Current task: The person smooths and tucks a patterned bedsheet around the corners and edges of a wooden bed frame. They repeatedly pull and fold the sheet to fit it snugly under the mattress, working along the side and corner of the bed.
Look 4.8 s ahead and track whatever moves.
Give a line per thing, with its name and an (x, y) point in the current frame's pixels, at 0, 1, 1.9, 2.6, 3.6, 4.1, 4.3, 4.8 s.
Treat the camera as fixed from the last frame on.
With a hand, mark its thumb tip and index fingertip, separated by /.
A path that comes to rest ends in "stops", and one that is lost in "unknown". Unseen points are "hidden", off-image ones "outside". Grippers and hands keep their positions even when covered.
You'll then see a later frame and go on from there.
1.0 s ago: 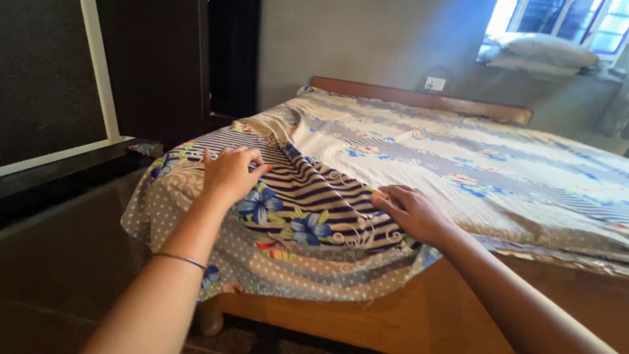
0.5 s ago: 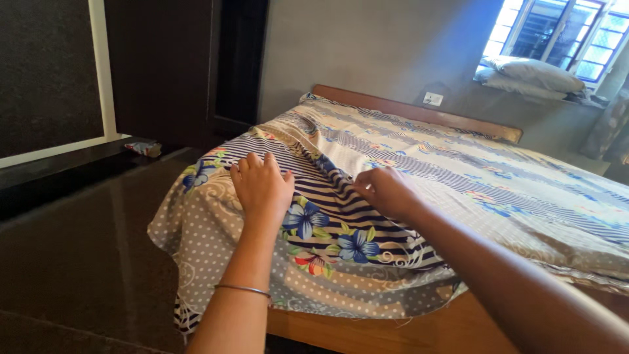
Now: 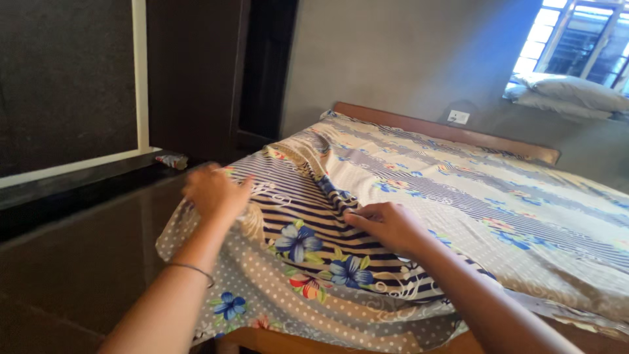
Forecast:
floral striped bedsheet: (403, 216) (391, 204) (398, 229) (400, 215) (388, 220) (387, 221) (384, 219) (382, 220)
left hand: (251, 178)/(212, 173) (177, 202)/(159, 199) (232, 170)/(207, 184) (209, 185)/(206, 189) (221, 187)/(241, 206) (260, 201)/(245, 210) (254, 221)/(254, 199) (248, 212)/(245, 209)
right hand: (347, 221)/(354, 219) (290, 188)/(301, 190) (282, 171)/(290, 177) (312, 205)/(314, 195) (314, 227)/(303, 226) (264, 245)/(292, 223) (295, 263)/(295, 224) (303, 221)/(308, 218)

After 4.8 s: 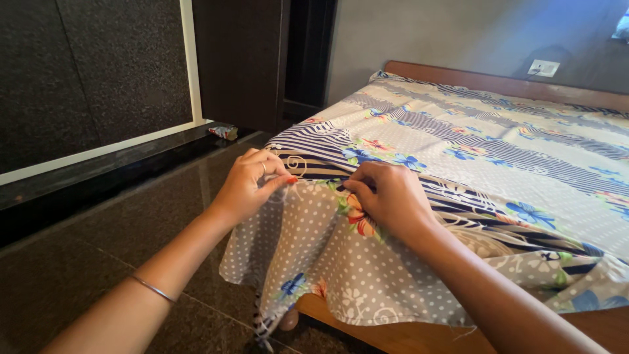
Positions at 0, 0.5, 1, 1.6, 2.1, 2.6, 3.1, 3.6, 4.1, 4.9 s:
floral striped bedsheet: (437, 187) (431, 182) (422, 185) (436, 189) (451, 183) (454, 185) (447, 176) (454, 180) (446, 172) (445, 175)
left hand: (290, 181)/(288, 178) (297, 166)/(284, 159) (279, 180)/(286, 182) (291, 167)/(283, 164) (313, 211)/(318, 191) (318, 185)/(308, 189) (331, 236)/(329, 200) (285, 193)/(286, 181) (280, 179)/(276, 167) (235, 180)/(243, 179)
right hand: (348, 189)/(353, 186) (351, 195)/(337, 190) (323, 190)/(330, 184) (345, 211)/(342, 202) (377, 205)/(378, 192) (364, 205)/(382, 171) (367, 249)/(372, 210) (384, 199)/(386, 195) (372, 205)/(376, 202) (363, 209)/(371, 204)

